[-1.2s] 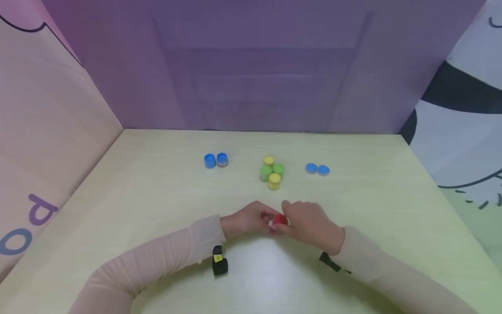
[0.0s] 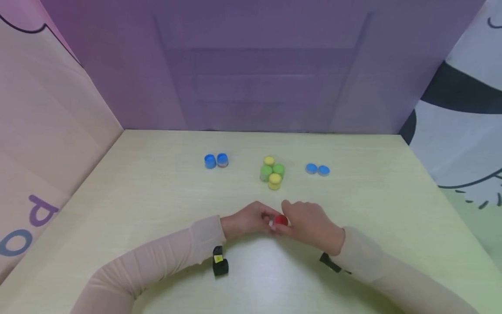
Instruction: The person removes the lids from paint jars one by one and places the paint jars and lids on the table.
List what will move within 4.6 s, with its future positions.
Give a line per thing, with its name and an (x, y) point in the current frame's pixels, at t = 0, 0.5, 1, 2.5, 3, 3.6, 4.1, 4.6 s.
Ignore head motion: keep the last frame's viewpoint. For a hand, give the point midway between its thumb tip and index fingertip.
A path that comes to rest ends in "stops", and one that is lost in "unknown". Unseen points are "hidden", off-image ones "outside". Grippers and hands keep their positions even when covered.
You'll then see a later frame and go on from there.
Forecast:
red paint jar: (277, 223) (278, 226) (277, 224) (277, 225) (278, 225) (277, 221) (260, 204) (242, 186)
red jar lid: (280, 220) (281, 222) (280, 220) (280, 220) (281, 218) (293, 203) (303, 189) (307, 183)
left hand: (283, 227) (284, 228) (283, 227) (283, 227) (284, 228) (284, 222) (264, 205) (246, 186)
right hand: (282, 225) (278, 226) (280, 225) (282, 227) (284, 224) (294, 207) (304, 191) (309, 184)

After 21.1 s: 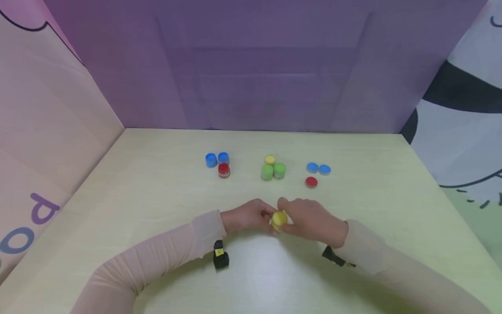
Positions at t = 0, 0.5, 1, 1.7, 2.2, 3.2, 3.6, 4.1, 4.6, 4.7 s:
yellow paint jar: (278, 224) (277, 224) (277, 220) (269, 213) (260, 206) (243, 199) (232, 192) (219, 182) (211, 176) (210, 174)
yellow jar lid: (280, 217) (284, 215) (293, 206) (311, 194) (321, 186) (326, 185) (325, 185) hidden hidden hidden
left hand: (282, 227) (282, 226) (282, 224) (273, 215) (264, 207) (247, 201) (236, 193) (223, 184) (214, 178) (214, 177)
right hand: (282, 223) (286, 219) (295, 210) (313, 196) (324, 189) (328, 187) (325, 184) (304, 182) (286, 173) (284, 172)

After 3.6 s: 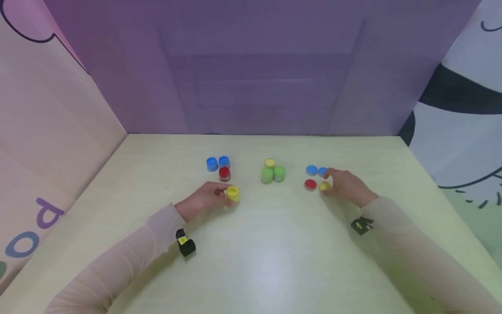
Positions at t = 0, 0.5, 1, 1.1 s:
yellow paint jar: (232, 194) (220, 185) (212, 179) (211, 178)
left hand: (237, 196) (224, 187) (215, 181) (215, 180)
right hand: (324, 186) (303, 184) (285, 176) (283, 175)

